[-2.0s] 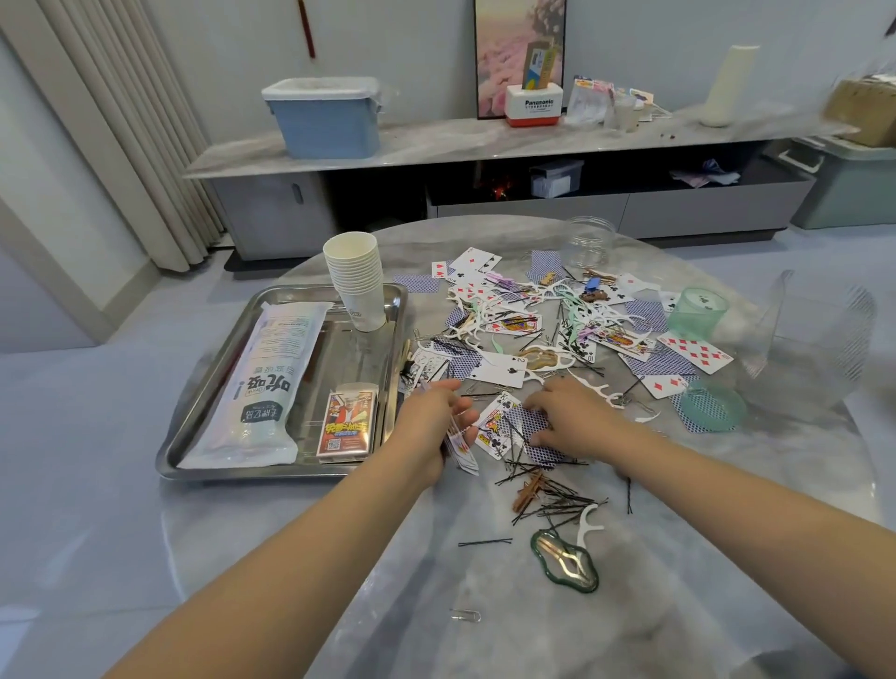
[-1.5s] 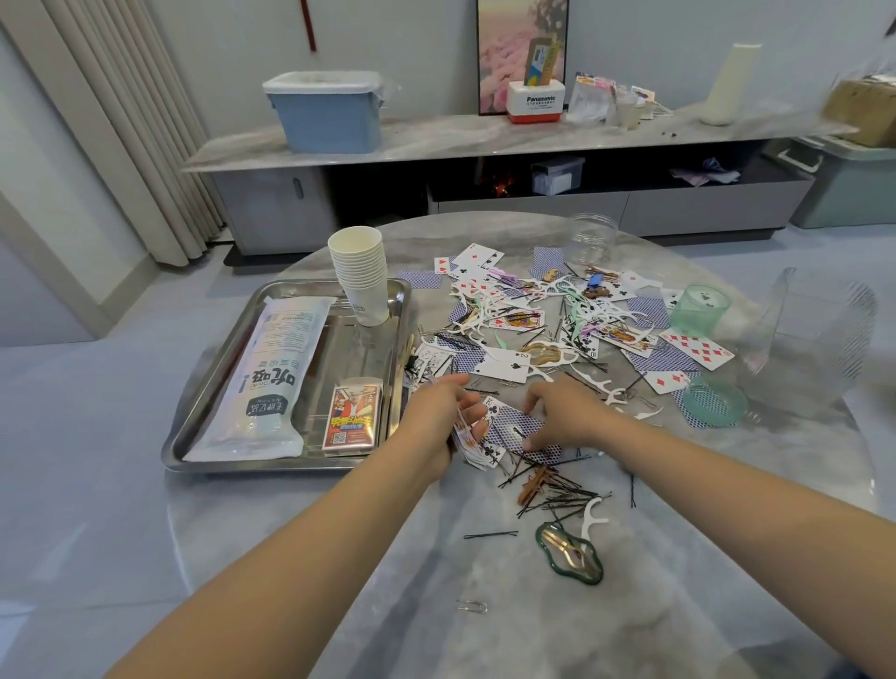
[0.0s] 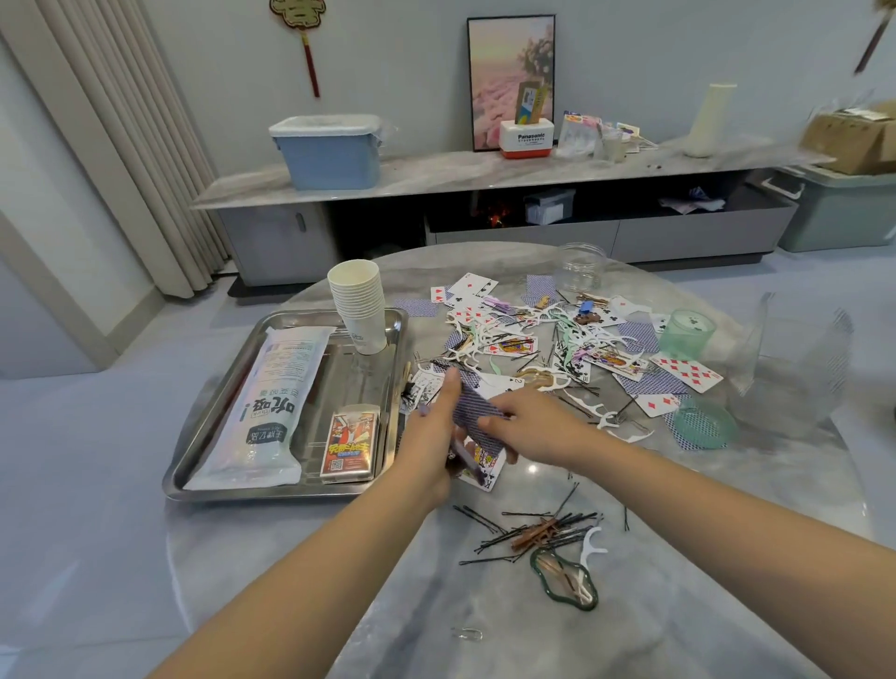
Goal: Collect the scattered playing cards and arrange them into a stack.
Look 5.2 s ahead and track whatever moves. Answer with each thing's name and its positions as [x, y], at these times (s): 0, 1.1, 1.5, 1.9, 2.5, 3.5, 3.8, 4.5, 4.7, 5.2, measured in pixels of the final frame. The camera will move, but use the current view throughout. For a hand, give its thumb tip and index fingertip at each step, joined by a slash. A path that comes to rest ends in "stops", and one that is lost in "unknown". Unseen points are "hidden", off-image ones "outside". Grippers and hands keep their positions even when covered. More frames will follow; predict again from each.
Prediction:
stack of playing cards: [473, 454] [435, 439] [441, 446] [444, 427] [446, 427] [430, 416] [405, 417] [398, 417] [400, 418] [414, 423]
king playing card: hidden [526, 476] [511, 425] [449, 406] [447, 418] hidden hidden hidden hidden hidden
two of spades card: [498, 385] [498, 385] [498, 385] [499, 396] [501, 411] [440, 391] hidden hidden hidden hidden
joker playing card: [426, 385] [426, 385] [426, 385] [426, 385] [426, 385] [426, 385] [426, 385] [476, 434] [478, 438] [506, 456]
left hand: [461, 366]/[471, 405] [422, 407]/[445, 391] [438, 376]/[443, 395] [438, 387]/[438, 379] [438, 401]/[438, 375] [426, 337]/[427, 364] [390, 387]/[386, 360] [383, 391]/[382, 363] [386, 391]/[385, 363] [403, 398]/[403, 369]
right hand: [479, 414]/[488, 436] [513, 483]/[513, 429] [511, 405]/[516, 395] [455, 393]/[437, 387] [525, 420]/[521, 397] [441, 389]/[435, 378] [443, 394]/[431, 389] [470, 424]/[462, 421] [475, 419]/[449, 402] [519, 454]/[511, 424]

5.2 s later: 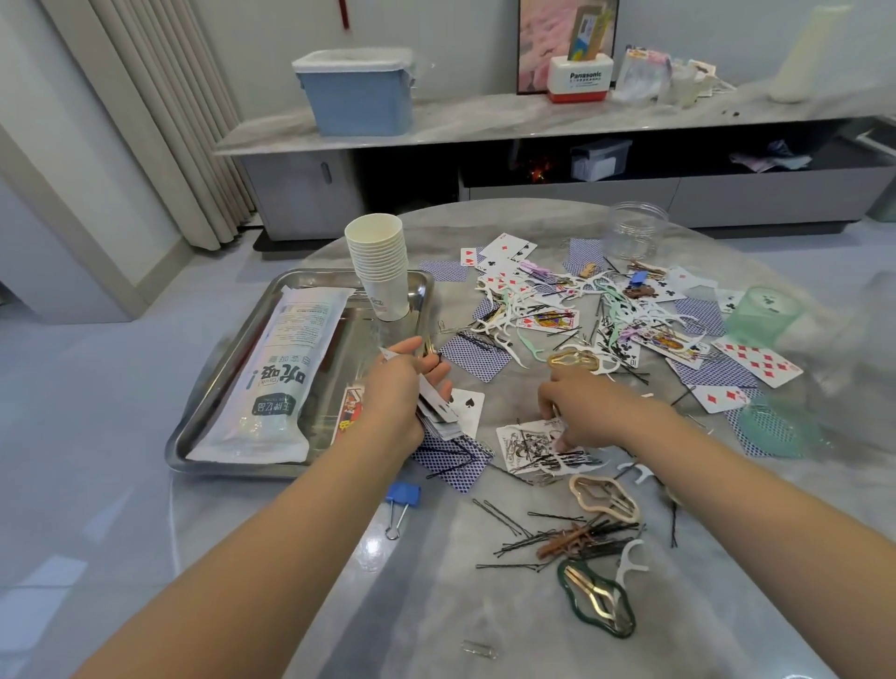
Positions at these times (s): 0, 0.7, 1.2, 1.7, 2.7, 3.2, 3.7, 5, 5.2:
stack of playing cards: [434, 405] [448, 404] [457, 406] [448, 398] [428, 405] [442, 410] [453, 399] [439, 406] [442, 408]
joker playing card: [535, 445] [549, 437] [567, 392] [453, 377] hidden hidden hidden hidden hidden
spades playing card: [466, 412] [466, 412] hidden hidden [523, 436] [529, 426] [470, 372] hidden hidden
blue-backed playing card: [454, 461] [454, 461] [454, 461] [454, 461] [454, 461] [454, 461] [454, 461] [493, 439] [507, 382]
left hand: [423, 376]/[425, 342] [437, 375]/[443, 341] [446, 377]/[452, 345] [442, 346]/[432, 328] [417, 369]/[422, 336] [435, 372]/[438, 340] [465, 322]/[471, 330] [429, 369]/[435, 337] [439, 354]/[440, 340]
right hand: [551, 446]/[544, 410] [579, 440]/[586, 418] [616, 372]/[583, 357] [479, 382]/[475, 376] [526, 445]/[522, 392] [530, 441]/[542, 389] [466, 344]/[464, 365] [491, 451]/[505, 393] [518, 367]/[522, 351]

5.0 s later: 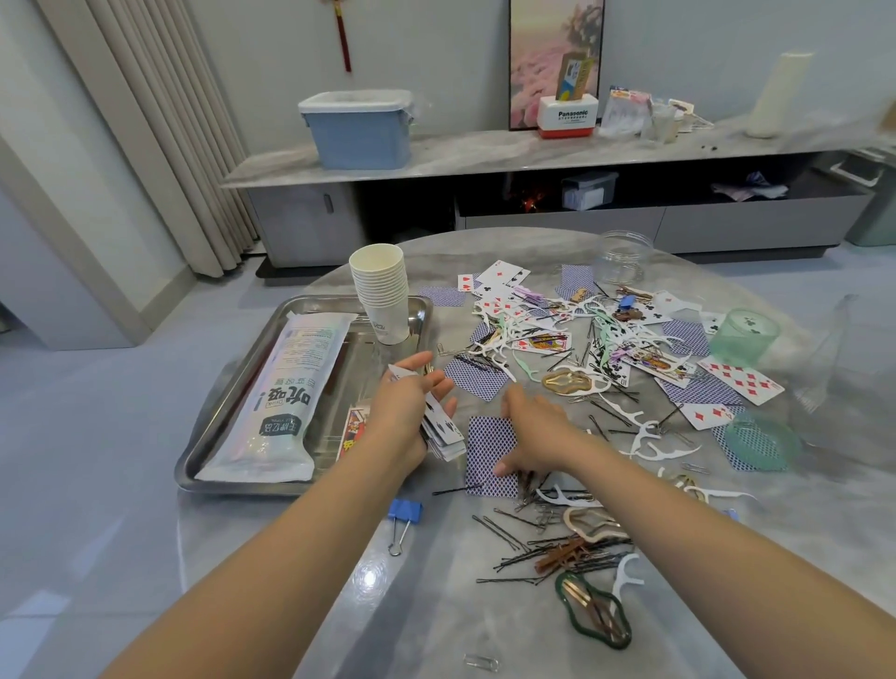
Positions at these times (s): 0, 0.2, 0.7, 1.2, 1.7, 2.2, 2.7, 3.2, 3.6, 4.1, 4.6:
stack of playing cards: [440, 424] [442, 426] [423, 407] [424, 405] [435, 409] [436, 413] [440, 416] [482, 406] [596, 394] [765, 414] [755, 406]
blue-backed playing card: [491, 455] [506, 400] hidden hidden hidden hidden hidden hidden hidden hidden hidden
blue-backed playing card: [477, 378] [477, 378] [477, 378] [482, 403] [483, 408] [492, 415] [510, 395] [490, 405] hidden hidden hidden
face playing card: [659, 365] [659, 365] [659, 365] [659, 365] [659, 365] [659, 365] [659, 365] [659, 365] [663, 373] [667, 382] [671, 391]
left hand: [430, 389]/[436, 358] [439, 374]/[440, 361] [409, 368]/[406, 350] [412, 357]/[407, 343] [428, 356]/[424, 338] [429, 348]/[429, 350] [434, 353]/[436, 356] [494, 356]/[465, 353] [573, 361]/[579, 337] [690, 363]/[696, 366] [645, 393]/[671, 369]
right hand: [490, 468]/[502, 411] [514, 387]/[518, 371] [466, 397]/[437, 379] [495, 423]/[504, 409] [486, 436]/[512, 426] [500, 439]/[526, 418] [516, 414]/[532, 385] [504, 403]/[476, 390] [631, 389]/[617, 403] [781, 420]/[785, 416] [768, 406]/[780, 403]

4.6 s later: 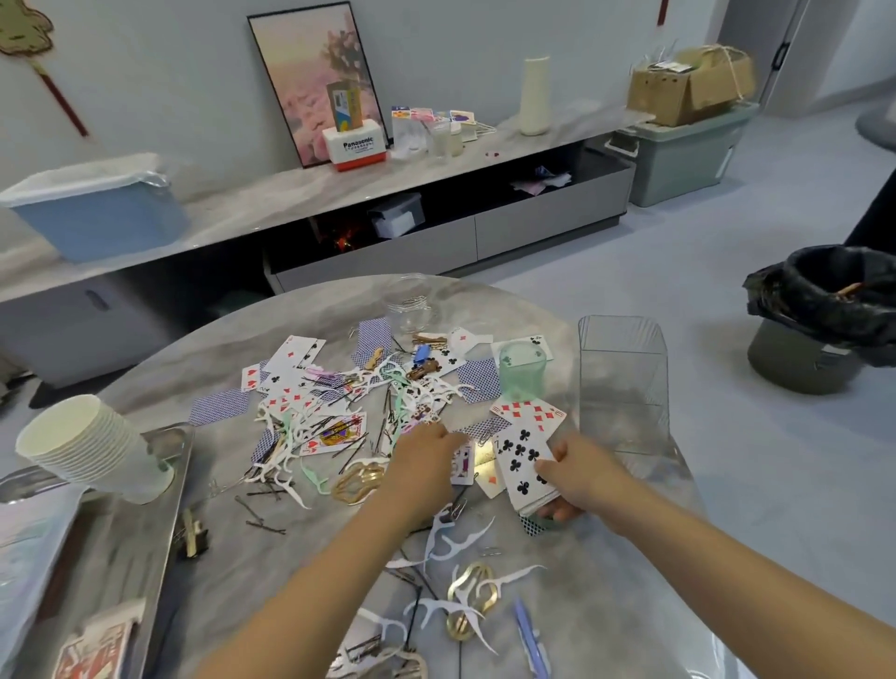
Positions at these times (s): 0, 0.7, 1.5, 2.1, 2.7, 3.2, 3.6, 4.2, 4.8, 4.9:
stack of playing cards: [525, 468] [498, 454] [455, 449] [540, 459] [533, 460] [502, 437] [529, 450] [528, 445] [473, 455] [481, 451]
face playing card: [461, 462] [419, 467] [426, 426] hidden hidden hidden hidden hidden hidden hidden
ten of diamonds card: [531, 413] [531, 413] [531, 413] [522, 411] [485, 475] [457, 437] hidden hidden hidden hidden
blue-backed playing card: [484, 428] hidden hidden hidden hidden hidden [481, 457] [461, 434] [441, 450] [446, 444]
left hand: [442, 467]/[466, 427] [422, 486]/[408, 449] [439, 439]/[450, 434] [487, 444]/[519, 407] [477, 481]/[478, 428] [462, 413]/[470, 416] [476, 432]/[469, 432] [460, 415]/[445, 400] [442, 406]/[479, 421] [446, 400]/[484, 416]
right hand: [539, 460]/[540, 463] [509, 449]/[519, 457] [464, 454]/[461, 442] [548, 448]/[549, 431] [539, 443]/[533, 442] [506, 426]/[497, 416] [539, 433]/[544, 424] [541, 426]/[546, 415] [474, 446]/[461, 430] [481, 441]/[471, 427]

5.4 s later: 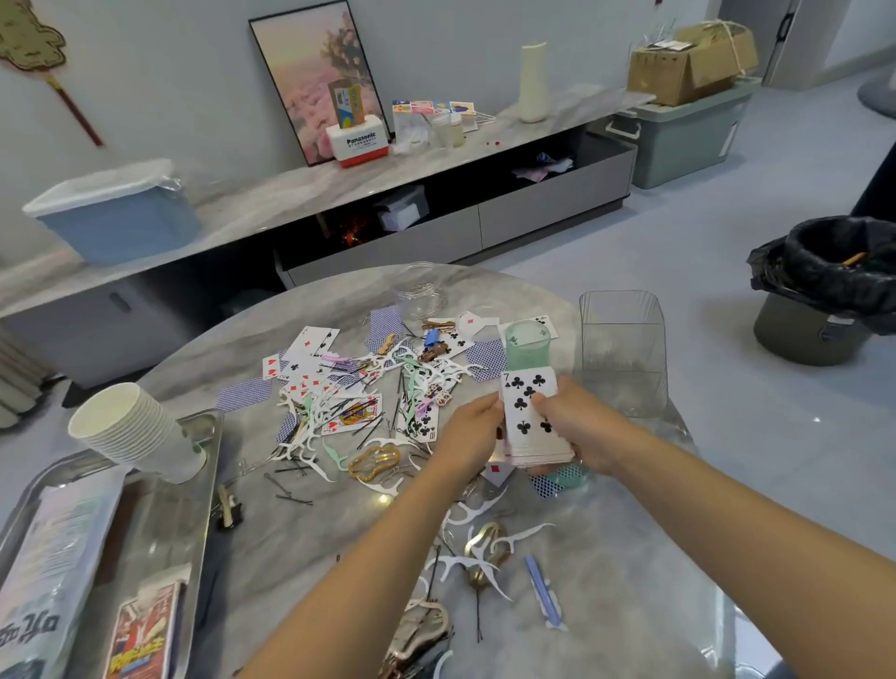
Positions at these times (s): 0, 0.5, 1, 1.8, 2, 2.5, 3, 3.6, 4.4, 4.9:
stack of playing cards: [533, 416] [563, 425] [552, 436] [565, 407] [564, 410] [569, 411] [565, 421] [512, 428] [327, 500] [337, 525]
red diamonds playing card: [497, 466] [501, 460] [492, 457] [561, 440] [558, 443] [563, 443] [557, 454] [469, 452] hidden hidden
blue-backed playing card: [552, 480] [552, 480] [552, 480] [541, 462] [543, 464] [549, 464] [525, 453] [413, 448] hidden hidden
left hand: [499, 396]/[527, 393] [512, 459]/[495, 418] [489, 431]/[484, 422] [541, 472]/[516, 423] [539, 474]/[516, 428] [540, 466]/[514, 415] [520, 461]/[482, 420] [399, 445]/[414, 434] [307, 512]/[310, 497] [319, 526]/[326, 504]
right hand: [532, 396]/[528, 388] [567, 404]/[568, 375] [549, 406]/[555, 388] [576, 393]/[576, 370] [575, 395]/[576, 375] [579, 393]/[581, 375] [569, 403]/[573, 381] [505, 417]/[493, 415] [339, 495]/[333, 465] [356, 522]/[340, 488]

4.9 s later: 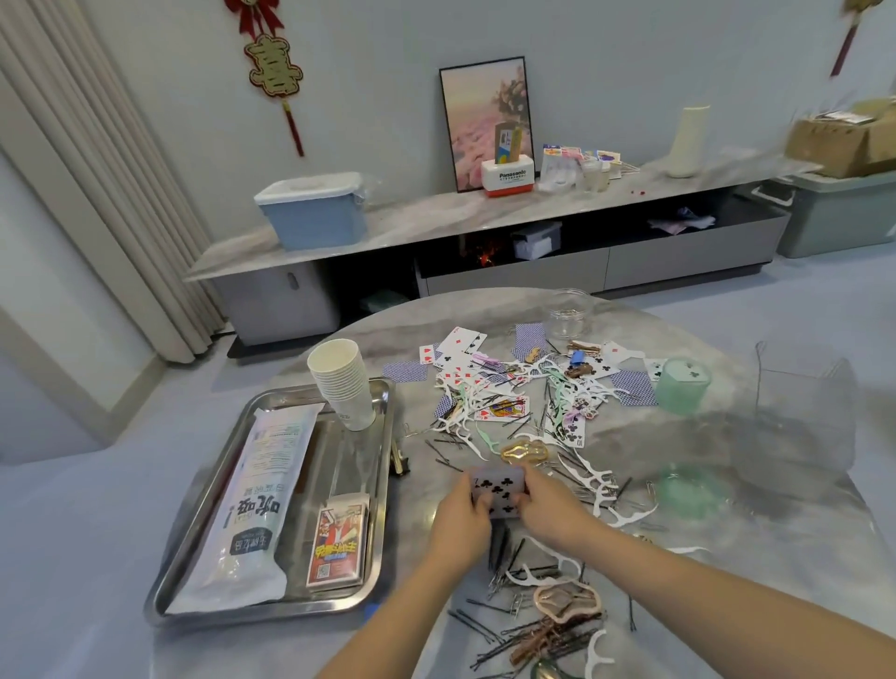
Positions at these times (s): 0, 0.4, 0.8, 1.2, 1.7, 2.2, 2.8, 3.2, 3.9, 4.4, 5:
stack of playing cards: [497, 491] [478, 448] [450, 424] [441, 442] [440, 450] [447, 465] [450, 453] [444, 450] [440, 443] [424, 444] [440, 450]
pair of clubs cards: hidden hidden hidden [461, 383] [478, 415] [497, 421] [498, 429] [498, 430] [474, 405] [437, 443] [451, 454]
seven of diamonds card: hidden hidden hidden [475, 399] [489, 444] [494, 459] [494, 459] [494, 459] [494, 459] [494, 473] [490, 447]
left hand: [485, 488]/[488, 472] [480, 422]/[493, 419] [444, 403]/[454, 396] [437, 418]/[452, 416] [439, 428]/[461, 422] [446, 443]/[465, 442] [448, 429]/[460, 421] [443, 429]/[461, 422] [434, 403]/[450, 406] [422, 426]/[430, 418] [441, 421]/[445, 424]
right hand: [516, 493]/[500, 462] [492, 442]/[484, 441] [500, 396]/[471, 375] [494, 442]/[464, 429] [500, 427]/[481, 413] [517, 425]/[512, 410] [514, 441]/[496, 408] [507, 444]/[510, 409] [484, 396]/[474, 397] [496, 464]/[481, 444] [492, 435]/[485, 427]

